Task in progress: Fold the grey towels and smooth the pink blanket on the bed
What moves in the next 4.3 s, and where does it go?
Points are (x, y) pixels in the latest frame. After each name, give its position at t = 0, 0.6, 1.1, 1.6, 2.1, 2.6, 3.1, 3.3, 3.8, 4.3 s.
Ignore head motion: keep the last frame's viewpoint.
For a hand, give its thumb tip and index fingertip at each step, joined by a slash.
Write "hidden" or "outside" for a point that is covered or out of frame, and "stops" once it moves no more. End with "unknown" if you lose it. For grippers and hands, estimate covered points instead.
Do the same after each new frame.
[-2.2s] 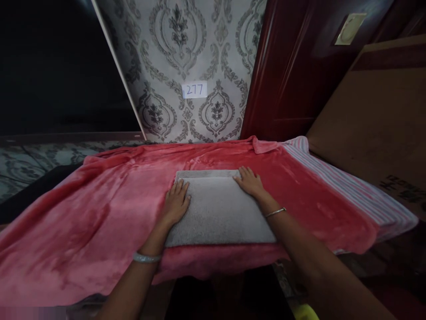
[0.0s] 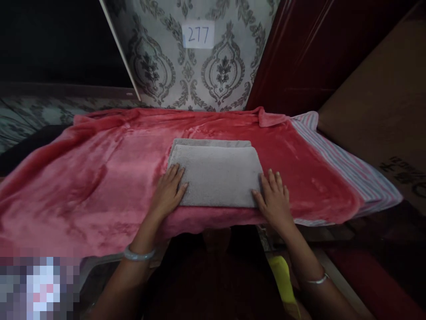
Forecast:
left hand: (186, 183)/(184, 169) (184, 183)/(183, 169) (199, 148)/(197, 139) (198, 149)/(197, 141) (199, 150)/(197, 143) (199, 148)/(201, 139) (197, 151)/(194, 143) (197, 153)/(192, 143) (201, 213)/(205, 191) (183, 165)/(184, 151)
right hand: (253, 189)/(258, 172) (206, 155)/(208, 144) (208, 155)/(208, 145) (240, 147)/(245, 142) (218, 153)/(219, 143) (212, 157)/(210, 147) (203, 158)/(199, 148) stops

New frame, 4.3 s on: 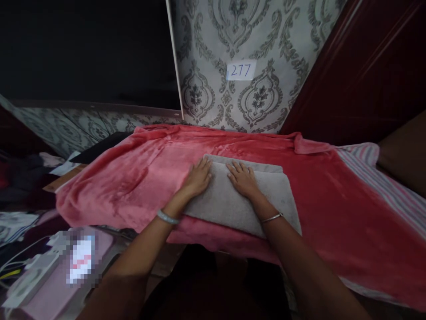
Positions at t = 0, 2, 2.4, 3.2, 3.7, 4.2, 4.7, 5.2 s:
folded grey towel: (242, 194) (240, 192) (257, 134) (242, 188) stops
left hand: (210, 178)/(213, 165) (212, 165)/(208, 162) (210, 124)/(207, 112) (192, 188)/(201, 186) (220, 173)/(220, 162) (223, 182)/(222, 169) (222, 179)/(221, 167) (224, 199)/(225, 184)
right hand: (229, 174)/(227, 165) (274, 173)/(276, 174) (307, 126)/(309, 119) (296, 220)/(285, 207) (246, 175)/(245, 159) (253, 185)/(260, 173) (276, 193)/(281, 181) (238, 206)/(243, 190)

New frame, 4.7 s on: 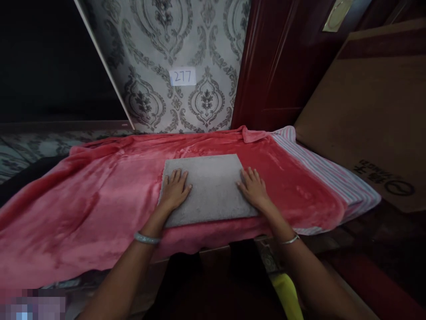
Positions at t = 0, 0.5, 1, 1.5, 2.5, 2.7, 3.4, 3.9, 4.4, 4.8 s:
left hand: (188, 184)/(186, 172) (193, 202)/(192, 188) (193, 203)/(192, 188) (191, 205)/(192, 189) (179, 162)/(180, 159) (157, 161)/(163, 154) (157, 157)/(166, 154) (167, 155)/(173, 155) (166, 156)/(174, 156) (167, 155)/(175, 158)
right hand: (236, 183)/(238, 171) (207, 205)/(209, 188) (242, 199)/(241, 187) (210, 160)/(213, 153) (211, 166)/(214, 160) (212, 166)/(214, 160) (174, 176)/(174, 167) (226, 164)/(230, 158) (188, 189)/(187, 176) (212, 190)/(214, 177)

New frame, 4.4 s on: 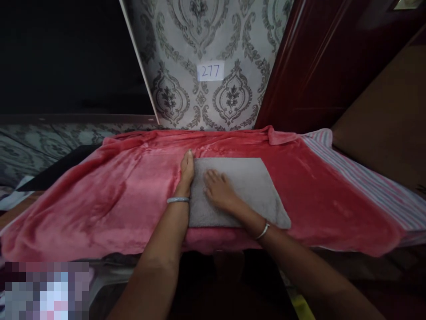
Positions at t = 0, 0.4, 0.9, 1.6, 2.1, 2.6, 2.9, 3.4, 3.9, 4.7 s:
left hand: (189, 151)/(195, 152) (190, 150)/(196, 154) (195, 149)/(196, 151) (204, 204)/(203, 188) (204, 204)/(203, 188) (198, 217)/(204, 205) (197, 231)/(202, 214) (197, 231)/(202, 215) (194, 231)/(200, 217) (195, 228)/(200, 216)
right hand: (209, 187)/(207, 173) (233, 191)/(235, 177) (262, 195)/(265, 183) (211, 213)/(214, 193) (264, 220)/(269, 199) (257, 217)/(251, 198) (203, 206)/(196, 192) (197, 199)/(194, 184) (198, 180)/(198, 169) (262, 175)/(263, 166)

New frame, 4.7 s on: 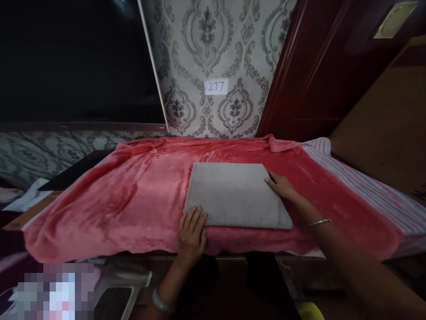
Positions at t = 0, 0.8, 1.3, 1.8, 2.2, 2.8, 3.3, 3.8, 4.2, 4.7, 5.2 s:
folded grey towel: (233, 194) (236, 192) (248, 201) (240, 222) (238, 222) (233, 213) (230, 181) stops
left hand: (201, 227)/(207, 215) (223, 246)/(228, 242) (215, 212)/(235, 205) (207, 224)/(214, 220) (212, 227)/(215, 224) unknown
right hand: (264, 179)/(264, 171) (272, 192)/(263, 192) (285, 201)/(272, 194) (289, 245)/(281, 253) (260, 186)/(256, 182) (252, 176)/(249, 176) (261, 179)/(261, 183) (258, 180)/(260, 186) (263, 182)/(260, 185) (258, 184)/(259, 181) (264, 189)/(260, 179)

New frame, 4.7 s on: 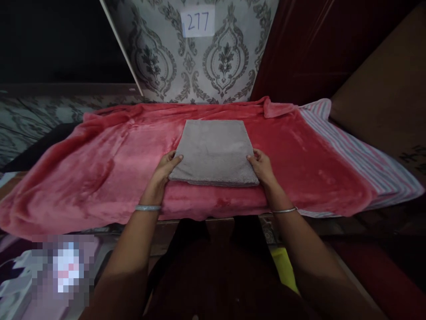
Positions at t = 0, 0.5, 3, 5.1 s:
right hand: (244, 155)/(245, 151) (248, 159)/(247, 149) (241, 127)/(242, 130) (243, 161)/(246, 150)

